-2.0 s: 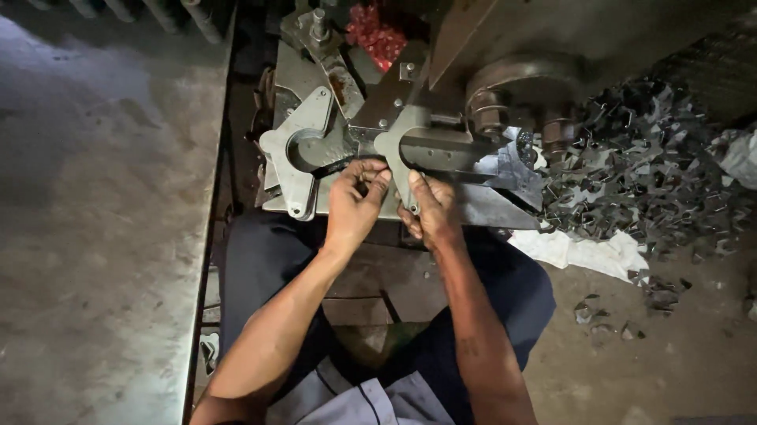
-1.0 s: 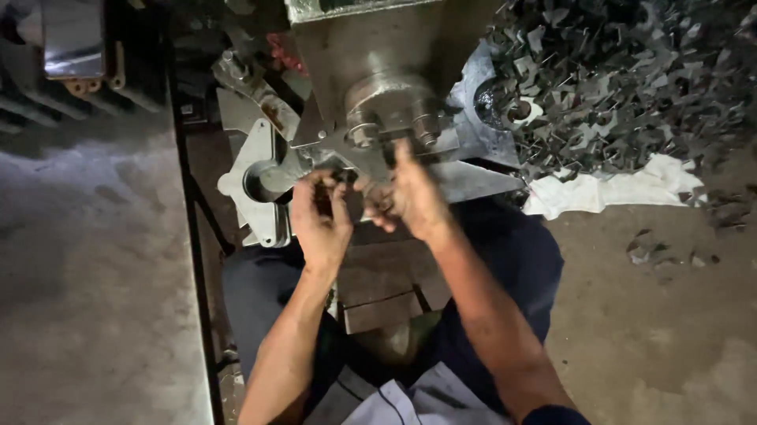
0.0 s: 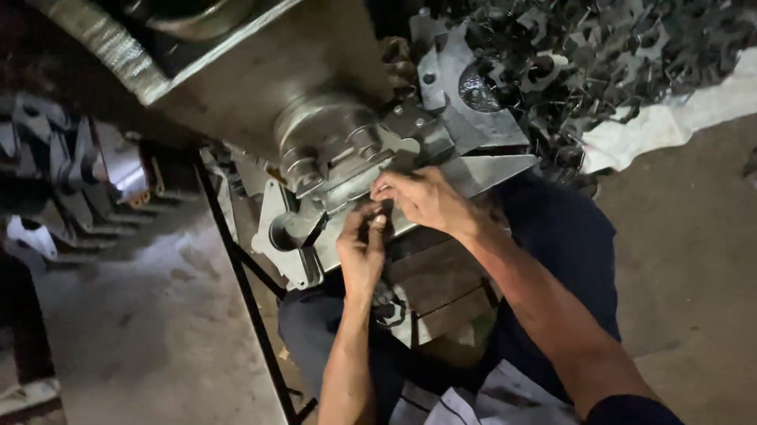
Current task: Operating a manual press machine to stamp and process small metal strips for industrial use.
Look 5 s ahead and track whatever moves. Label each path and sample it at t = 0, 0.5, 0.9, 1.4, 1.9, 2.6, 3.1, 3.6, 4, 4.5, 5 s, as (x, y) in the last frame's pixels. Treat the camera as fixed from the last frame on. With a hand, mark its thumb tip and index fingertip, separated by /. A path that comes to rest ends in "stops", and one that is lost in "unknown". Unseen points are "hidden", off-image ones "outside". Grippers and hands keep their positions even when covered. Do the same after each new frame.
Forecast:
flat forked metal plate: (373, 171) (376, 165) (364, 178) (530, 29) hidden hidden hidden hidden hidden hidden hidden
flat forked metal plate: (267, 238) (267, 238) (267, 238) (264, 232) (343, 214) (349, 199) (339, 196) (339, 214) (367, 180) (369, 178) (361, 176)
left hand: (382, 217)/(382, 207) (352, 218)/(352, 211) (266, 236)/(246, 245) (248, 234)/(237, 250) (330, 220)/(330, 240) (342, 224)/(340, 223) (336, 217)/(312, 203) (338, 217)/(344, 212) (377, 226)/(375, 213) (293, 234)/(283, 222) (258, 241)/(254, 262)
right hand: (397, 189)/(379, 186) (397, 192)/(381, 187) (387, 172)/(391, 140) (539, 78)/(518, 69) (358, 230)/(361, 247) (357, 206)/(365, 224) (387, 179)/(374, 208) (380, 226)/(377, 232) (382, 202)/(369, 200) (392, 197)/(375, 196) (395, 167)/(394, 163)

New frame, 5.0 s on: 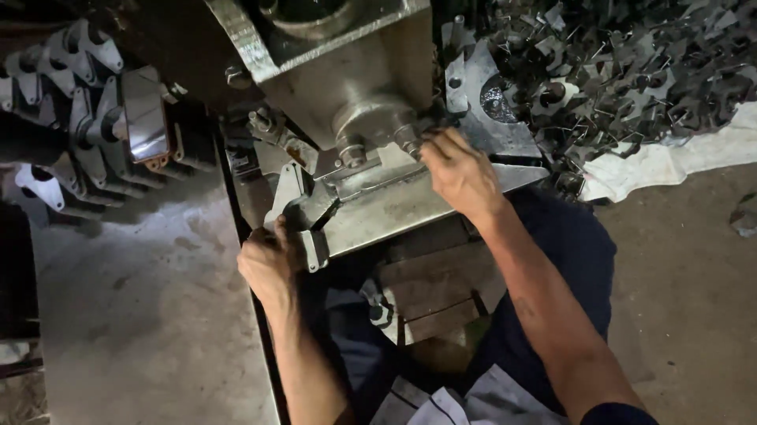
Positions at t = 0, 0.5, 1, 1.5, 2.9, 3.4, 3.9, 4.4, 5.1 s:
flat forked metal plate: (285, 210) (298, 209) (350, 199) (361, 194) (353, 195) (348, 192) (352, 190) (366, 187) (388, 172)
left hand: (280, 216)/(273, 236) (289, 215)/(289, 224) (344, 203)/(354, 209) (342, 212)/(352, 211) (354, 219)/(356, 215) (354, 217)/(355, 214) (351, 215)/(346, 214) (348, 206)/(345, 186) (394, 212)/(393, 200)
right hand: (428, 155)/(428, 151) (527, 107)/(491, 130) (375, 216)/(377, 233) (384, 209)/(385, 230) (373, 201)/(375, 215) (369, 200)/(371, 216) (371, 195)/(372, 207) (412, 169)/(394, 167) (420, 180)/(404, 172)

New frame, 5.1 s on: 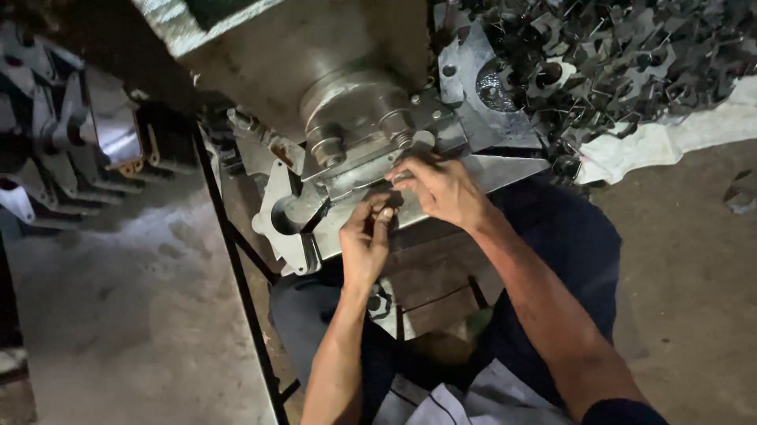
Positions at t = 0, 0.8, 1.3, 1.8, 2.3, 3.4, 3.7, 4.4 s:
flat forked metal plate: (271, 220) (271, 220) (271, 215) (302, 222) (344, 188) (340, 199) (365, 198) (367, 178)
left hand: (388, 209)/(387, 197) (272, 212)/(240, 214) (268, 220)/(256, 238) (295, 228)/(287, 238) (351, 214)/(351, 217) (347, 218)/(328, 201) (337, 218)/(334, 208) (367, 221)/(371, 207)
right hand: (415, 176)/(398, 169) (412, 181)/(400, 174) (410, 153)/(418, 136) (518, 111)/(494, 121) (367, 204)/(371, 216) (411, 171)/(383, 205) (410, 179)/(381, 176) (377, 203)/(372, 198)

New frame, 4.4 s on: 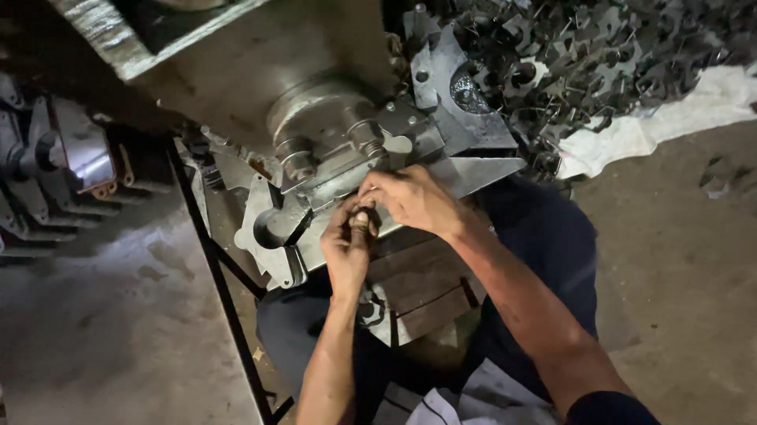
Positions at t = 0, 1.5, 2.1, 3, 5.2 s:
flat forked metal plate: (252, 234) (252, 234) (263, 222) (341, 222) hidden
left hand: (364, 212)/(367, 198) (342, 226)/(340, 217) (262, 235)/(241, 243) (338, 224)/(333, 223) unknown
right hand: (373, 192)/(367, 187) (398, 168)/(396, 166) (420, 151)/(413, 157) (362, 236)/(362, 253) unknown

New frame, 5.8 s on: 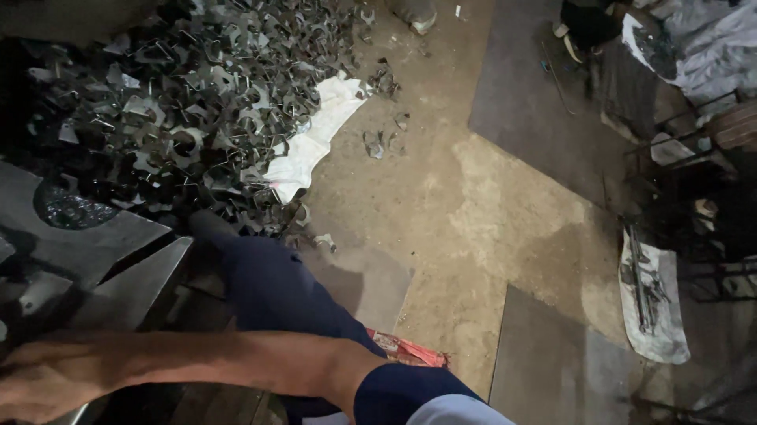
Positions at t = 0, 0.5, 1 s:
right hand: outside outside (43, 387)/(15, 406)

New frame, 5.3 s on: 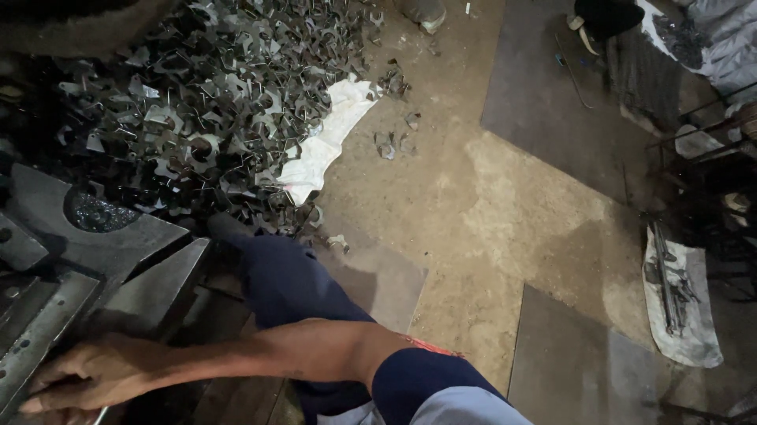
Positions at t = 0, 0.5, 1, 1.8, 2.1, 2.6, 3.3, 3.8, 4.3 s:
flat forked metal plate: hidden hidden hidden outside outside outside outside outside (7, 386)
right hand: (39, 403)/(37, 403) (45, 405)/(40, 402) outside outside outside outside (39, 362)/(45, 414) (53, 410)/outside (42, 403)/(27, 401)

